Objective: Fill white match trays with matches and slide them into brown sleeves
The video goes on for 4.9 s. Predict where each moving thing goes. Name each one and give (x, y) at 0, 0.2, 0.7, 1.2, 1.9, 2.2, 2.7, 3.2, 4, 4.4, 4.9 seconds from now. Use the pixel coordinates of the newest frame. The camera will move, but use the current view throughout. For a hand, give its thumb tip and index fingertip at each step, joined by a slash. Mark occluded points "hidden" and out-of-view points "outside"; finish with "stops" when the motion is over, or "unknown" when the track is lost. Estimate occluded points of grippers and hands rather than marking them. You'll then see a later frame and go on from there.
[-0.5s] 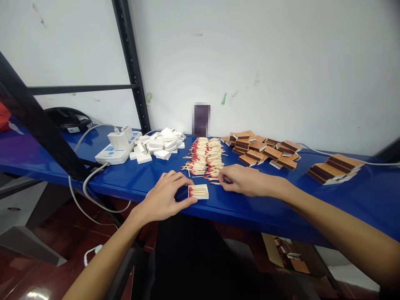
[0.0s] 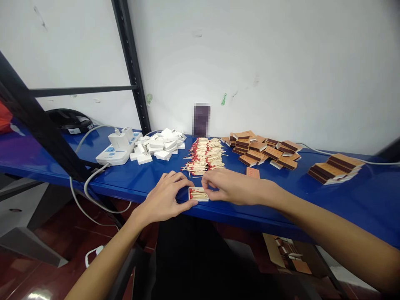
right hand: (209, 193)/(212, 194) (203, 196)/(206, 197) (208, 194)/(205, 197) (214, 179)/(212, 183) (207, 189)/(207, 192) (216, 179)/(216, 183) (220, 181)/(221, 185) (228, 179)/(230, 184) (217, 183)/(218, 185) (211, 180)/(213, 183) (212, 179)/(211, 180)

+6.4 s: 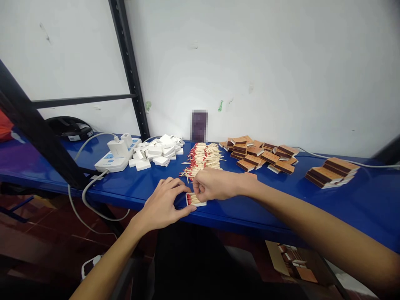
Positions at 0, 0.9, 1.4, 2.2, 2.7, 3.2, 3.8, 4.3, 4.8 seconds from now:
right hand: (203, 197)/(201, 199) (218, 192)/(222, 193) (218, 185)/(220, 187) (219, 184)/(215, 186) (219, 185)/(217, 188) (218, 186)/(214, 186) (218, 187)/(215, 187) (216, 187)/(214, 186) (215, 187)/(212, 187)

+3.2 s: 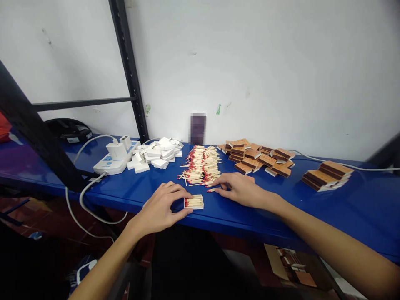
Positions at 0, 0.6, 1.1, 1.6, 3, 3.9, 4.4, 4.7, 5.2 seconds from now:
small bunch of red-tipped matches: (212, 189) (212, 189) (212, 190) (212, 190) (212, 191) (212, 191) (212, 192) (198, 193) (192, 198)
left hand: (192, 209)/(194, 201) (192, 209)/(194, 201) (193, 210)/(193, 201) (192, 210)/(192, 201) (192, 209)/(191, 201) (191, 208)/(200, 193) (190, 208)/(198, 192) (189, 208)/(192, 183) (191, 210)/(187, 198)
right hand: (216, 189)/(212, 189) (216, 190)/(213, 190) (214, 190)/(212, 189) (212, 190)/(210, 189) (215, 190)/(217, 194) (219, 194)/(219, 196) (217, 197)/(220, 195) (207, 199)/(209, 200) (199, 202)/(200, 208)

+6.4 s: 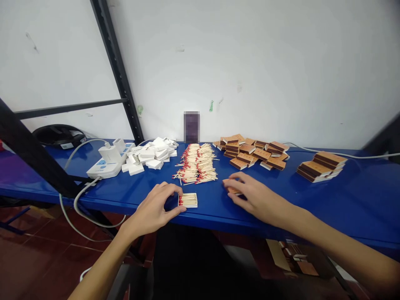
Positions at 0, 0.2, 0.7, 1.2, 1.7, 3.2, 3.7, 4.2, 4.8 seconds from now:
white match tray: (188, 200) (188, 200) (187, 201) (180, 202) hidden hidden hidden hidden hidden
brown matchbox sleeve: (234, 191) (212, 200) (203, 201) (189, 204) (188, 203) (322, 162) (313, 163) stops
left hand: (185, 206)/(181, 200) (185, 207)/(182, 199) (185, 209)/(183, 201) (185, 213)/(186, 195) (189, 215)/(174, 211) unknown
right hand: (230, 193)/(223, 190) (218, 209)/(207, 203) (211, 208)/(200, 199) (196, 213)/(188, 205) (194, 211)/(189, 205) (314, 168)/(314, 164) (303, 167)/(298, 163) (241, 173)/(231, 170) (205, 185)/(203, 182)

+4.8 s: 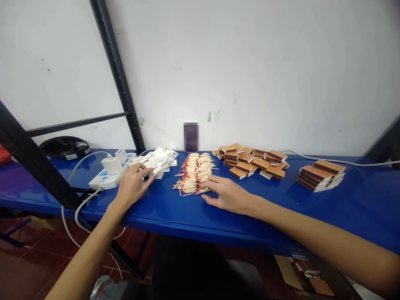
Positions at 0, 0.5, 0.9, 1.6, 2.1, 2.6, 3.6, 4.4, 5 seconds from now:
white match tray: (148, 173) (181, 203) (179, 205) (185, 211) (185, 210) (184, 210) (177, 213) stops
left hand: (155, 174)/(154, 170) (178, 198)/(172, 207) (172, 199)/(166, 205) (178, 210)/(182, 198) (174, 201)/(181, 199) (184, 212)/(182, 202) (173, 199)/(180, 192) (177, 186)/(180, 187) (177, 185)/(180, 185)
right hand: (205, 195)/(203, 193) (200, 197)/(198, 195) (193, 196)/(193, 197) (196, 200)/(192, 201) (202, 197)/(195, 197) (193, 200)/(195, 201) (197, 200)/(203, 204) (192, 201)/(192, 202) (190, 201)/(192, 201)

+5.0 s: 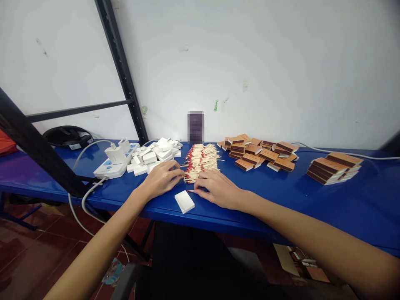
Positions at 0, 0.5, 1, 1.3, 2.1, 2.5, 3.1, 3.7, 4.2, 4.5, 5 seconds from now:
small bunch of red-tipped matches: (193, 191) (210, 197) (210, 196) (206, 195) (208, 195) (207, 195) (210, 194) stops
red-tipped match: hidden hidden (178, 177) (179, 176) (177, 182) (187, 186) (186, 177) hidden hidden hidden hidden
red-tipped match: hidden hidden hidden hidden (175, 173) (175, 173) (175, 173) (175, 173) (178, 173) (180, 174) (206, 165)
left hand: (181, 175)/(184, 175) (196, 188)/(198, 191) (177, 172)/(178, 175) (178, 175)/(177, 173) (171, 182)/(169, 185) (179, 186)/(180, 188) (183, 178)/(185, 178) (209, 204)/(209, 203) (176, 174)/(172, 177) (176, 176)/(176, 176) (206, 169)/(206, 172)
right hand: (194, 191)/(196, 192) (211, 198)/(215, 201) (213, 197)/(212, 196) (208, 195)/(212, 198) (212, 195)/(215, 198) (209, 192)/(210, 194) (196, 190)/(191, 189) (209, 186)/(213, 189) (217, 185)/(219, 190) (219, 186)/(223, 191) (207, 166)/(207, 168)

